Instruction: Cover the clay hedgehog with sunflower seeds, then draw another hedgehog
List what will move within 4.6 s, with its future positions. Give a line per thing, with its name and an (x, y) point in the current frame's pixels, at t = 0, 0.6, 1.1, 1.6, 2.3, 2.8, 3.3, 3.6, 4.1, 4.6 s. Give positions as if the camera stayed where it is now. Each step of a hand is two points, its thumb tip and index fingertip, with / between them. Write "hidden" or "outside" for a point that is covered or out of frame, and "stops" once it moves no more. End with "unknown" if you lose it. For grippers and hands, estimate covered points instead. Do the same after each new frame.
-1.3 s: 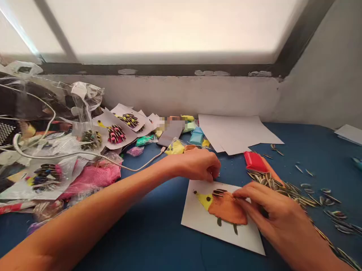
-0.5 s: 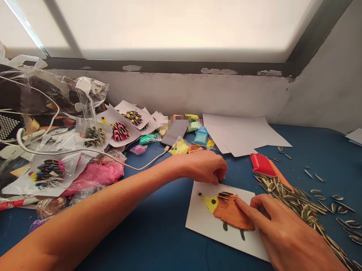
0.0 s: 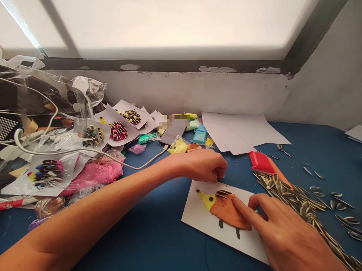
left hand: (213, 179)/(217, 181) (214, 180)/(216, 183) (213, 180)/(215, 183) (214, 180)/(216, 183) (214, 180)/(215, 183) (213, 180)/(216, 183) (212, 180)/(215, 183) (213, 180)/(216, 183) (213, 180)/(216, 183) (208, 161)/(214, 159)
right hand: (259, 218)/(234, 198) (268, 231)/(234, 199) (285, 236)/(247, 203) (264, 221)/(234, 197) (272, 215)/(240, 196) (274, 218)/(242, 197) (282, 234)/(244, 204) (289, 235)/(247, 208) (280, 222)/(242, 203) (254, 182)/(245, 185)

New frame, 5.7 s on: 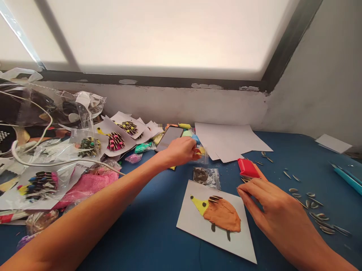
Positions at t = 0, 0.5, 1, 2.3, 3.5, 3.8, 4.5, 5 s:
small clear bag of orange clay: (200, 154) (208, 155) (239, 177) (242, 178) (238, 180) (238, 180) (206, 160) (195, 158)
left hand: (197, 154)/(191, 156) (206, 152)/(201, 156) (231, 168)/(237, 176) (236, 184)/(240, 181) (244, 185)/(238, 179) (243, 186)/(238, 179) (205, 161)/(206, 160) (261, 190)/(246, 199)
right hand: (240, 189)/(238, 196) (243, 189)/(239, 194) (253, 177)/(248, 192) (252, 183)/(252, 182) (242, 190)/(241, 193) (240, 188)/(237, 188) (257, 181)/(246, 180) (246, 186)/(240, 184)

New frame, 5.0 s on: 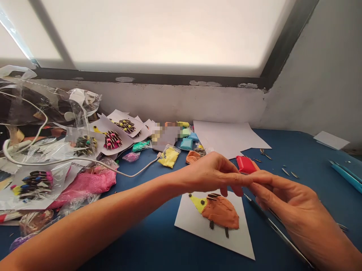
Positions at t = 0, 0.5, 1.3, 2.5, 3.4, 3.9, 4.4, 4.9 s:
small pinch of orange clay: (248, 181) (248, 183) (249, 187) (233, 203) (227, 207) (227, 207) (227, 207) hidden
left hand: (260, 187)/(245, 196) (260, 182)/(242, 187) (267, 190)/(251, 195) (202, 176)/(214, 180) (202, 177)/(213, 181) (201, 177)/(213, 180) (201, 178)/(211, 183) (200, 182)/(209, 186)
right hand: (245, 183)/(239, 181) (260, 184)/(258, 194) (245, 185)/(247, 179) (236, 206)/(234, 208) (230, 208)/(230, 212) (231, 208)/(229, 213) (255, 218)/(228, 207) (261, 227)/(227, 206)

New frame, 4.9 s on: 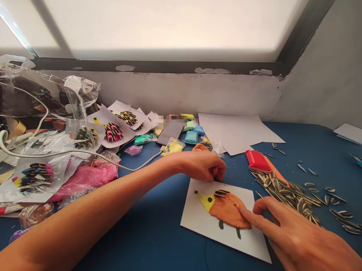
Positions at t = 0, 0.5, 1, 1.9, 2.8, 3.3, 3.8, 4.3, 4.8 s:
right hand: (279, 229)/(238, 204) (270, 224)/(239, 205) (262, 220)/(234, 204) (275, 228)/(237, 206) (281, 226)/(239, 199) (265, 224)/(234, 204) (266, 217)/(234, 199) (278, 223)/(242, 206) (282, 233)/(243, 212)

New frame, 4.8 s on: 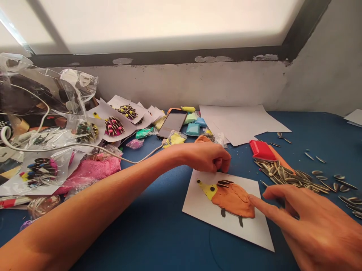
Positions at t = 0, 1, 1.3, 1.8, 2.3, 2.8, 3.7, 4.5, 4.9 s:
small clear bag of orange clay: (204, 140) (215, 139) (214, 141) (216, 152) (206, 145) (206, 145) (218, 152) hidden hidden
left hand: (210, 166)/(220, 174) (203, 153)/(211, 150) (203, 137)/(207, 145) (208, 154)/(219, 156) (197, 133)/(203, 133) (202, 128)/(212, 124) (211, 147)/(214, 148) (207, 143)/(205, 149) (208, 143)/(213, 136)
right hand: (288, 220)/(248, 201) (282, 202)/(257, 189) (285, 201)/(261, 190) (281, 199)/(259, 192) (283, 196)/(265, 190) (293, 198)/(268, 188) (296, 192)/(277, 182) (289, 186)/(282, 190) (283, 189)/(276, 194)

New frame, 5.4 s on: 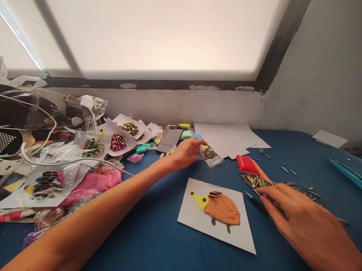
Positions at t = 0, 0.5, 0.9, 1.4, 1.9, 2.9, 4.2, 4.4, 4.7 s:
striped sunflower seed: hidden hidden hidden hidden hidden (236, 176) (221, 191) stops
left hand: (194, 151)/(205, 146) (207, 177)/(209, 178) (207, 182)/(207, 182) (206, 185)/(206, 184) (206, 183)/(206, 185) (206, 182)/(206, 186) (207, 183)/(212, 191) stops
right hand: (261, 195)/(256, 194) (267, 190)/(263, 192) (261, 176)/(253, 179) (258, 178)/(256, 184) (247, 178)/(239, 184) (239, 177)/(236, 182) (228, 187)/(221, 195) stops

